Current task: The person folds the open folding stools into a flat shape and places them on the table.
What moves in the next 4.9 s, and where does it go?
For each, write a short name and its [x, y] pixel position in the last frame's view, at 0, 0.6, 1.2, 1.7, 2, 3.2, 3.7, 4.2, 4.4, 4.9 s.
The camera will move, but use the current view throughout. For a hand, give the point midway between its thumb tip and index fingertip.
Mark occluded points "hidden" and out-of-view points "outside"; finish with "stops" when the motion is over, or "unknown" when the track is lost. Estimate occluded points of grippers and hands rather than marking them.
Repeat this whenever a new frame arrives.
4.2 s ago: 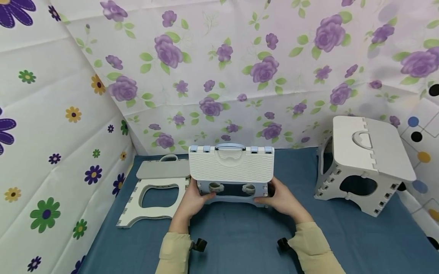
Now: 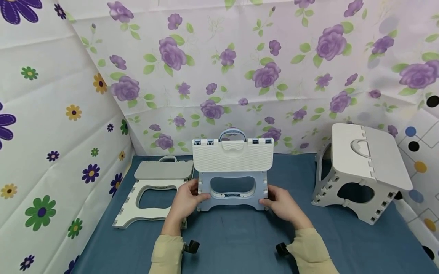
blue and white folding stool: [233, 173] [230, 180] [229, 189] [229, 192] [229, 193] [225, 193] stops
left hand: [207, 186] [203, 189] [202, 193] [202, 194] [198, 192] [195, 186] [198, 186] [199, 185] [199, 183] [198, 177]
right hand: [256, 193] [253, 202] [255, 209] [255, 209] [255, 206] [251, 205] [251, 205] [256, 194] [265, 181] [300, 175]

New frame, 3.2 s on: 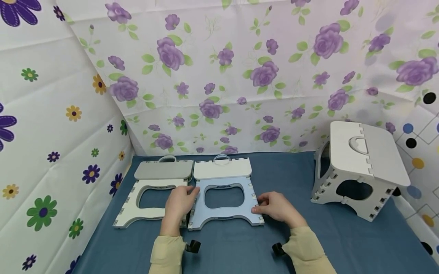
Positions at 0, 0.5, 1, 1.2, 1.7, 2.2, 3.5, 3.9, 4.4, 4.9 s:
grey and white folding stool: [359, 170] [359, 170] [359, 170] [359, 170] [359, 170] [360, 170] [345, 168] [330, 167] [309, 167] [301, 172]
left hand: [195, 185] [198, 186] [199, 184] [198, 182] stops
right hand: [251, 203] [251, 204] [256, 192] [265, 179] [299, 173] [332, 178] [311, 179] [303, 180] [303, 186] [310, 187]

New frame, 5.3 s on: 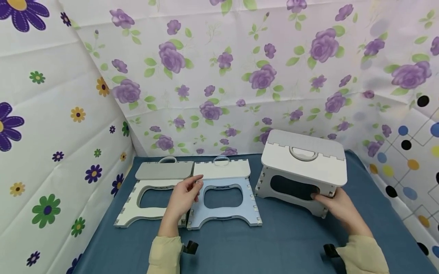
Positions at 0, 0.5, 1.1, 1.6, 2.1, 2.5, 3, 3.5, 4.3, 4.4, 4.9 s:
grey and white folding stool: [300, 172] [301, 172] [302, 172] [308, 176] stops
left hand: [201, 178] [236, 174] [263, 177] [274, 186] [274, 188] [277, 192] [276, 194] stops
right hand: [312, 185] [318, 187] [318, 189] [325, 189] [321, 198] [322, 197] [320, 199] stops

